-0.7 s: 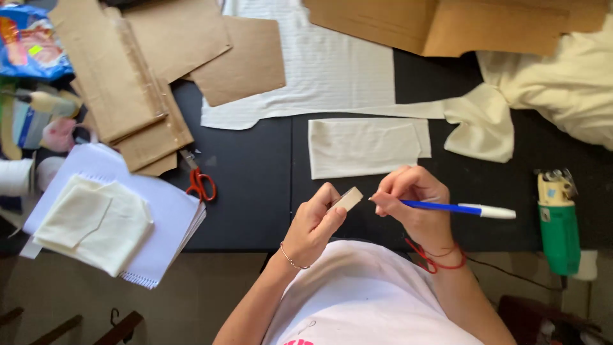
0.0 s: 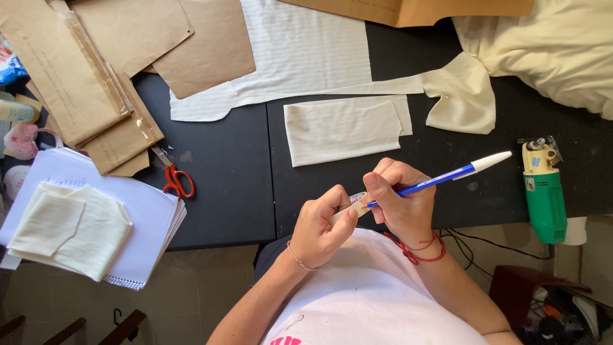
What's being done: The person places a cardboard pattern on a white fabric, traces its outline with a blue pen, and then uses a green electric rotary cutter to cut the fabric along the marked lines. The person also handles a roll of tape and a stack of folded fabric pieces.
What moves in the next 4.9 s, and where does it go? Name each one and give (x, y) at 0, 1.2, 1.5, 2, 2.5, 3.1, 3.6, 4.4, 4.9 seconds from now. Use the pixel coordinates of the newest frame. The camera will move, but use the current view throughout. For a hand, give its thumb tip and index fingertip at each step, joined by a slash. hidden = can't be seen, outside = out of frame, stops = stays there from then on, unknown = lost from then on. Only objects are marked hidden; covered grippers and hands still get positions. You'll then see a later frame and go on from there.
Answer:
blue pen with white cap: (439, 179) (438, 176) (439, 176) (408, 209) (378, 210) (382, 132) (386, 125) (361, 145) (456, 79)
roll of tape: (351, 208) (352, 207) (353, 206) (344, 192) (316, 177) (241, 140) (238, 144) stops
folded white fabric piece: (346, 129) (346, 129) (346, 129) (346, 129) (346, 129) (346, 129) (348, 129) (45, 198) (137, 223)
left hand: (354, 210)/(342, 221) (354, 209)/(342, 221) (353, 209)/(343, 220) (338, 196)/(336, 208) (339, 180)/(339, 168) (256, 145)/(257, 130) (309, 133)/(291, 125) (76, 255)/(44, 274) (180, 128)/(161, 110)
right hand: (368, 173)/(378, 202) (365, 170)/(377, 199) (369, 168)/(380, 199) (362, 174)/(354, 167) (353, 171)/(354, 181) (375, 136)/(379, 131) (380, 130)/(399, 117) (339, 137)/(333, 153) (441, 63)/(427, 66)

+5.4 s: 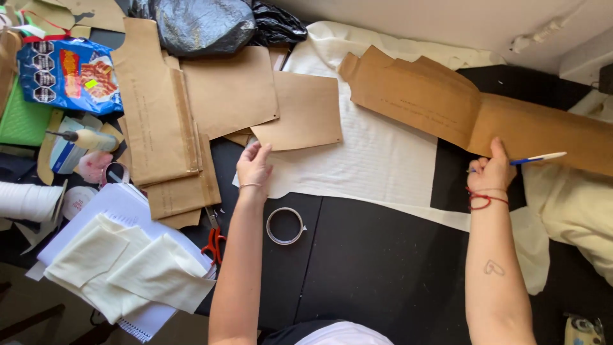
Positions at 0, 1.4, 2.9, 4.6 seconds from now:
blue pen with white cap: (518, 162) (276, 109) hidden (586, 341)
long creased cardboard pattern: (479, 115) (187, 130) stops
small cardboard pattern piece: (302, 111) (249, 134) stops
left hand: (269, 145)/(261, 143) (92, 227)/(77, 227) outside outside
right hand: (496, 139)/(500, 147) (271, 126)/(271, 109) (573, 328)/(579, 328) (481, 325)/(474, 312)

